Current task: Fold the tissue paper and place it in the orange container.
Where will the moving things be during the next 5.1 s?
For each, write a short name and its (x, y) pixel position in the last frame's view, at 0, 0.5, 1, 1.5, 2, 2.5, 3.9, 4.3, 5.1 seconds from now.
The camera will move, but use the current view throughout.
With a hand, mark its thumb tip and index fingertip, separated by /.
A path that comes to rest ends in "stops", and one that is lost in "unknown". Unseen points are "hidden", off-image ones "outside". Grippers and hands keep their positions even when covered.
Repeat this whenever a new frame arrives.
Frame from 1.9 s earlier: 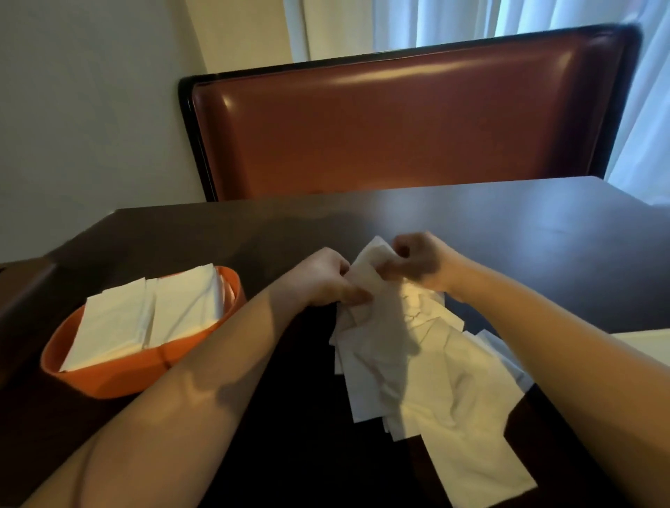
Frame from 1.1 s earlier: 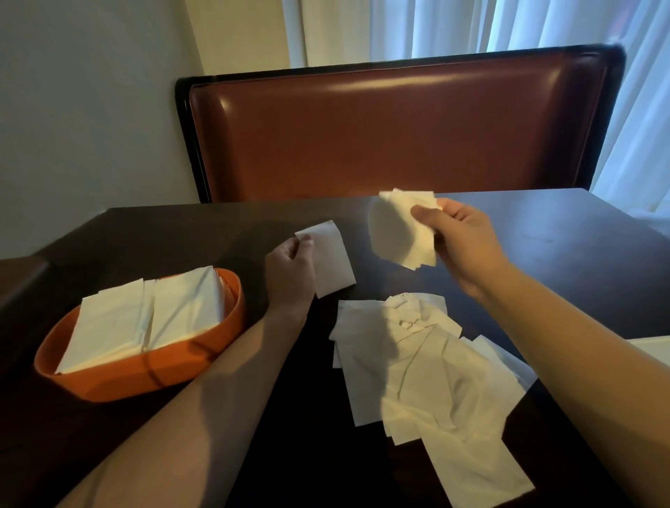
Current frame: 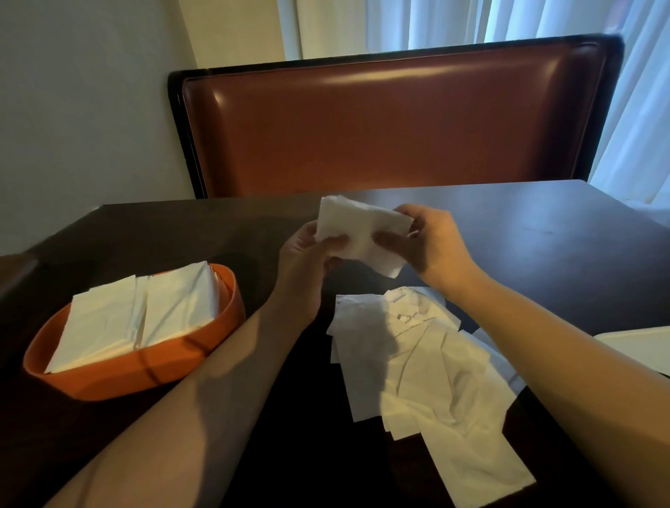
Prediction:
stack of folded white tissues: (362, 234) (361, 258) (365, 265) (370, 257) (380, 242) (328, 239) (358, 274) (339, 250) (361, 257)
left hand: (346, 242)/(340, 222) (334, 256)/(339, 240) (341, 262)/(345, 240) (344, 265)/(356, 246) (354, 242)/(362, 239) (347, 239)/(357, 235) (357, 234)/(397, 260) (338, 225)/(364, 237) (333, 222)/(381, 245)
right hand: (375, 236)/(381, 224) (373, 275)/(377, 252) (369, 291)/(379, 271) (374, 268)/(381, 261) (388, 225)/(390, 235) (380, 230)/(375, 247) (360, 244)/(372, 219) (383, 234)/(378, 235) (377, 226)/(383, 215)

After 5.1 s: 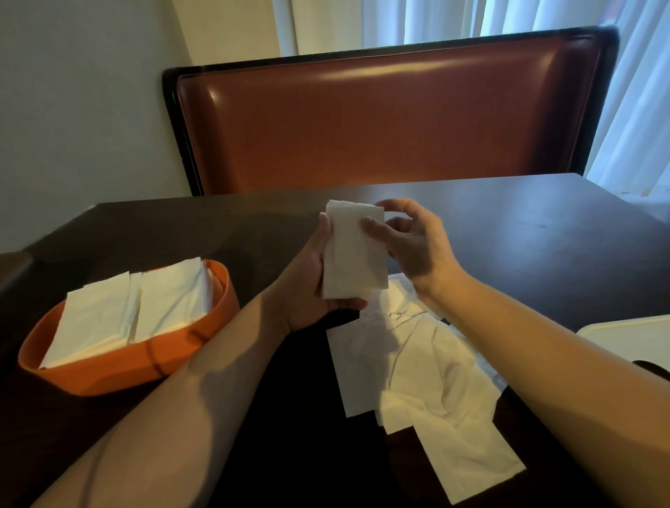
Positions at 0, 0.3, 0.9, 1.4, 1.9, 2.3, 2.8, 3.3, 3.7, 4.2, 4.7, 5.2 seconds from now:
stack of folded white tissues: (354, 251) (354, 252) (332, 244) (349, 249) (348, 248) (357, 244) (322, 236) (307, 235) (308, 237) (345, 249) (330, 243) (309, 239)
white tissue sheet: hidden hidden hidden hidden hidden hidden (405, 296) (389, 244) (394, 243) (351, 255) hidden hidden
white tissue sheet: hidden hidden hidden hidden hidden hidden hidden (390, 270) (387, 291) (387, 291) (382, 292) (384, 236)
left hand: (325, 216)/(373, 239) (329, 218)/(374, 242) (309, 213)/(356, 228) (309, 216)/(365, 234) (335, 218)/(368, 233) (361, 254)/(379, 252) (332, 226)/(338, 221) (320, 220)/(322, 208) (320, 225)/(326, 215) (322, 220)/(365, 239) (335, 222)/(351, 226) (319, 215)/(326, 224)
right hand: (369, 220)/(375, 209) (376, 213)/(374, 211) (380, 200)/(368, 203) (367, 216)/(372, 220) (368, 217)/(374, 227) (364, 220)/(360, 217) (376, 301)/(378, 284) (389, 218)/(384, 222) (393, 217)/(395, 225) (366, 219)/(363, 220) (386, 281)/(408, 269) (396, 208)/(384, 209)

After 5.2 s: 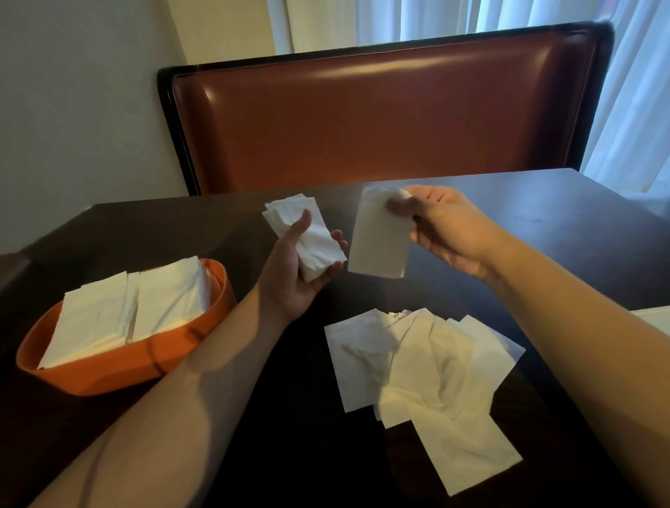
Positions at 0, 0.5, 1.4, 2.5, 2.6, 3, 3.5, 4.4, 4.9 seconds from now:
stack of folded white tissues: (306, 237) (344, 249) (298, 233) (341, 245) (341, 245) (342, 240) (341, 242) (348, 252) (351, 255)
pile of loose white tissues: (418, 373) (418, 373) (400, 349) stops
white tissue sheet: (380, 233) (347, 252) hidden hidden hidden hidden hidden hidden hidden
left hand: (315, 213)/(323, 222) (317, 210)/(376, 234) (307, 213)/(322, 224) (332, 228)/(365, 235) (330, 223)/(366, 227) (320, 230)/(346, 230) (317, 211)/(355, 223) (337, 261)/(336, 233) (335, 263)/(337, 236)
right hand: (392, 204)/(380, 205) (356, 221)/(360, 221) (353, 294)/(355, 290) (357, 225)/(366, 205) (361, 223)/(364, 216) (366, 212)/(366, 214) (359, 217)/(363, 224) (359, 272)/(369, 250) (351, 261)/(363, 223)

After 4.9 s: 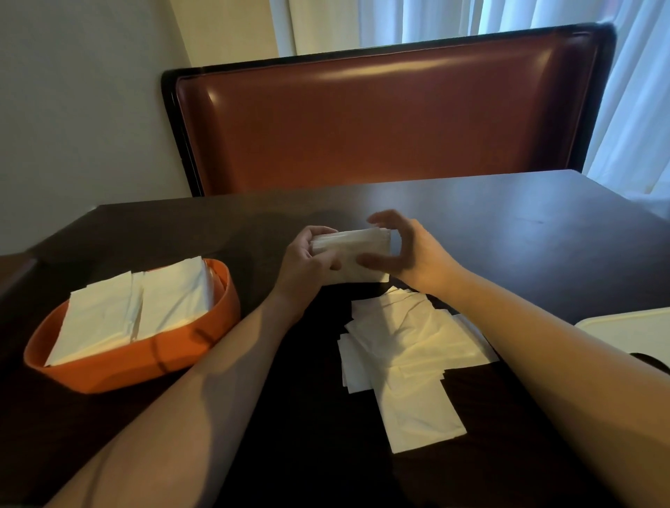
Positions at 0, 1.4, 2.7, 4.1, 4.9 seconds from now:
stack of folded white tissues: (353, 256) (360, 241) (369, 271) (380, 270) (379, 261)
left hand: (337, 263)/(339, 237) (351, 249)/(349, 232) (384, 277)/(405, 277) (385, 283)/(405, 280) (379, 272)/(387, 267)
right hand: (353, 261)/(365, 224) (375, 214)/(365, 221) (355, 212)/(349, 216) (382, 182)/(371, 193) (361, 189)/(358, 208)

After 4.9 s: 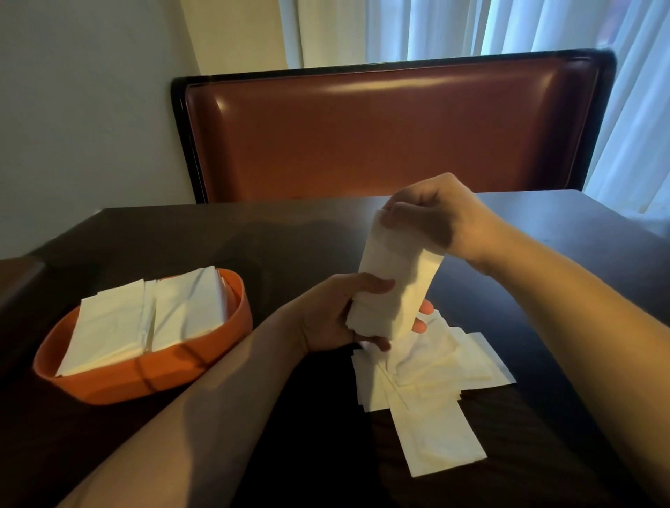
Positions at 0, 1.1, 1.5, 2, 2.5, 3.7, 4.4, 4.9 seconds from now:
stack of folded white tissues: (396, 278) (386, 270) (362, 256) (366, 256) (368, 261) (370, 277) (352, 238) (371, 269)
white tissue sheet: hidden (412, 167) (413, 224) (396, 233) (385, 240) hidden hidden hidden
left hand: (396, 289)/(402, 283) (390, 276)/(406, 263) (347, 223)/(396, 244) (341, 220)/(395, 243) (340, 227)/(394, 251) (339, 224)/(408, 260) (350, 222)/(364, 231) (353, 285)/(359, 253)
right hand: (380, 206)/(375, 224) (438, 113)/(421, 130) (391, 184)/(392, 190) (393, 210)/(395, 221) (389, 210)/(386, 212) (363, 244)/(369, 244) (358, 269)/(358, 267) (369, 295)/(373, 271)

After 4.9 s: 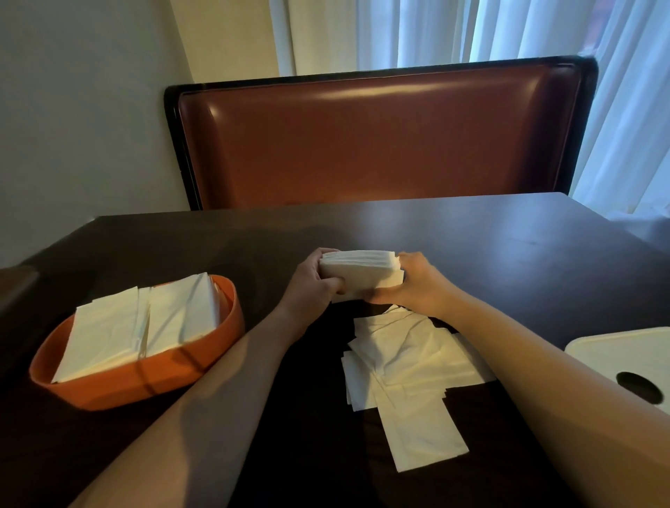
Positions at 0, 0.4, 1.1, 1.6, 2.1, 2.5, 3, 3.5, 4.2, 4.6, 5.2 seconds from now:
stack of folded white tissues: (361, 273) (364, 276) (214, 234) (108, 287) (100, 317) (102, 334) (110, 328) stops
pile of loose white tissues: (405, 369) (405, 369) (405, 369) (405, 369) (405, 369) (405, 369) (405, 369) (416, 365) (410, 302) (402, 299) (410, 293)
left hand: (344, 288)/(349, 257) (344, 287)/(357, 267) (197, 233)/(193, 220) (83, 295)/(72, 291) (93, 329)/(73, 316) (92, 365)/(119, 316) (160, 293)/(159, 282) (404, 358)/(387, 305) (376, 262)/(371, 267) (370, 265)/(366, 255) (351, 248)/(360, 248)
right hand: (359, 299)/(364, 275) (366, 298)/(365, 279) (233, 232)/(238, 218) (119, 268)/(141, 249) (113, 290)/(121, 257) (126, 339)/(118, 303) (211, 270)/(215, 259) (407, 335)/(403, 312) (399, 279)/(433, 285) (422, 272)/(429, 276) (457, 220)/(452, 225)

